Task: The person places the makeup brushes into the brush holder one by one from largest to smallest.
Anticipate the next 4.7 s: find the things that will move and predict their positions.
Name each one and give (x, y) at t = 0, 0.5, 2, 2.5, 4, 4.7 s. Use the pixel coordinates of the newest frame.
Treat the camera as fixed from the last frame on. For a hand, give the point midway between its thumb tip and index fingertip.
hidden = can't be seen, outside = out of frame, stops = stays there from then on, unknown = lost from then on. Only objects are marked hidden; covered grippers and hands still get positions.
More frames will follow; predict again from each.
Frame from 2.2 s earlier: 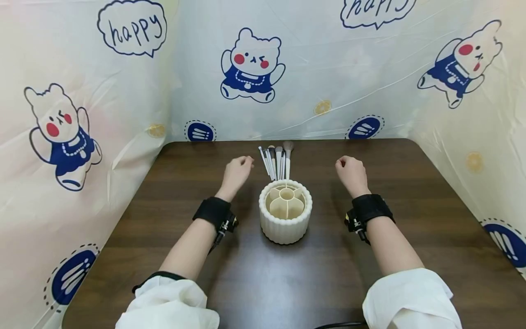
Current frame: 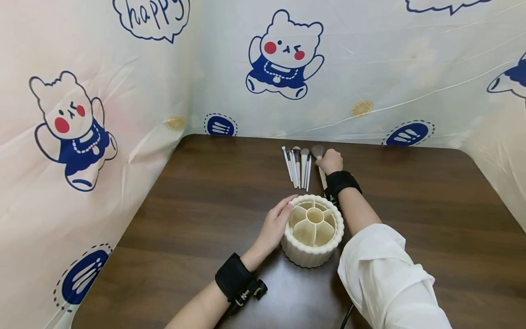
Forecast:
large fluffy brown powder brush: (320, 164) (335, 161) (336, 193) (325, 201) stops
right hand: (313, 162) (327, 155) (318, 198) (308, 210) (307, 211) (320, 212)

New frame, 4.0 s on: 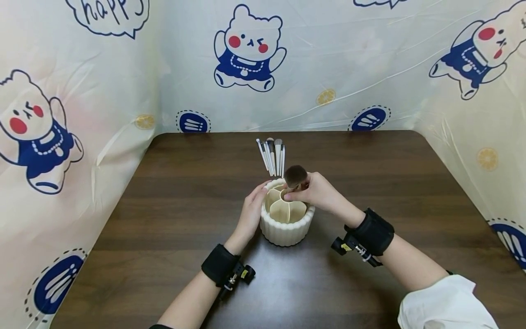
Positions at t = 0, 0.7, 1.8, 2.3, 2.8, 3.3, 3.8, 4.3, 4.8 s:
white blush brush with grey-brown bristles: (278, 156) (278, 156) (278, 156) (278, 156) (276, 156) (277, 156) (288, 141) (304, 123) (307, 141)
right hand: (278, 195) (290, 195) (281, 144) (273, 151) (270, 153) (271, 154) (283, 139) (295, 118) (298, 146)

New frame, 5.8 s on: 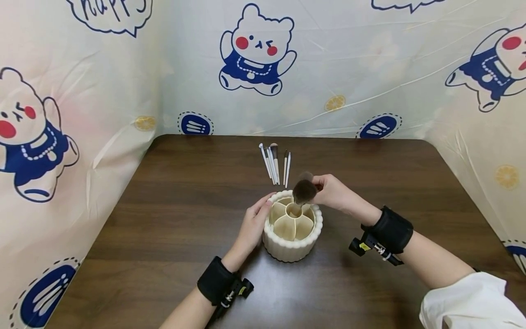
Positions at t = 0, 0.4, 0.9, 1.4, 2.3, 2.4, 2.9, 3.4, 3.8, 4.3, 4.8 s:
angled contour brush with beige handle: (275, 163) (275, 163) (275, 163) (275, 163) (275, 163) (275, 163) (275, 163) (275, 163) (276, 163) (279, 165) (287, 152)
right hand: (296, 198) (298, 201) (300, 203) (299, 203) (288, 150) (286, 146) (275, 147) (268, 153) (268, 161) (270, 163) (278, 148)

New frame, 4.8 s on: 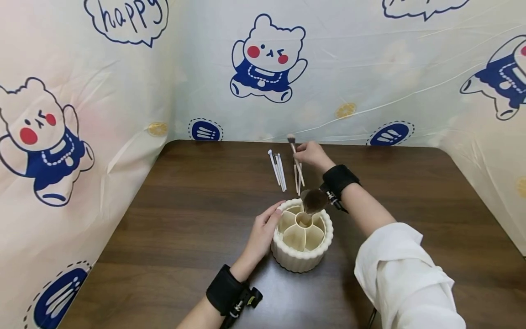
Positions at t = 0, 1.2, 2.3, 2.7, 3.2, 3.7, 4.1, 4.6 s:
angled contour brush with beige handle: (297, 159) (344, 167) (329, 194) (328, 194) (326, 194) (326, 196) hidden hidden
right hand: (288, 155) (333, 168) (315, 208) (319, 209) (312, 210) (312, 213) (316, 194) (289, 155)

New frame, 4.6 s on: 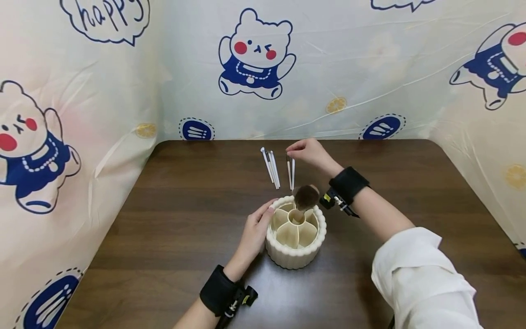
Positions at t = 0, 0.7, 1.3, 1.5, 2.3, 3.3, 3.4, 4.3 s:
slim white eyeshadow brush: (275, 169) (275, 169) (275, 169) (273, 169) (274, 169) (288, 149) (296, 142) (338, 187)
right hand: (281, 153) (265, 161) (265, 162) (264, 163) (268, 166) (282, 148) (289, 141) (326, 187)

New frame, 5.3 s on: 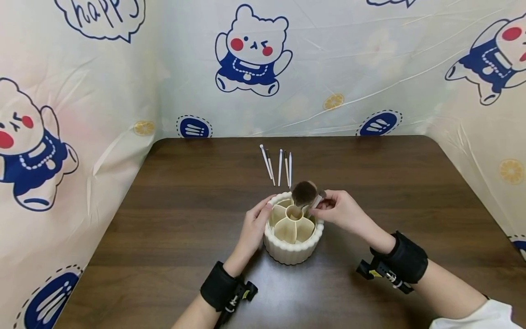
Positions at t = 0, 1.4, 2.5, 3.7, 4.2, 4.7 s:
cream ribbed brush holder: (293, 228) (293, 228) (293, 229) (268, 223) (252, 222) (250, 221)
slim white eyeshadow brush: (315, 203) (310, 209) (261, 202) stops
left hand: (266, 199) (266, 199) (264, 198) (240, 194) (223, 194) (222, 193)
right hand: (306, 212) (303, 218) (308, 216) (278, 216) (262, 213) (272, 175)

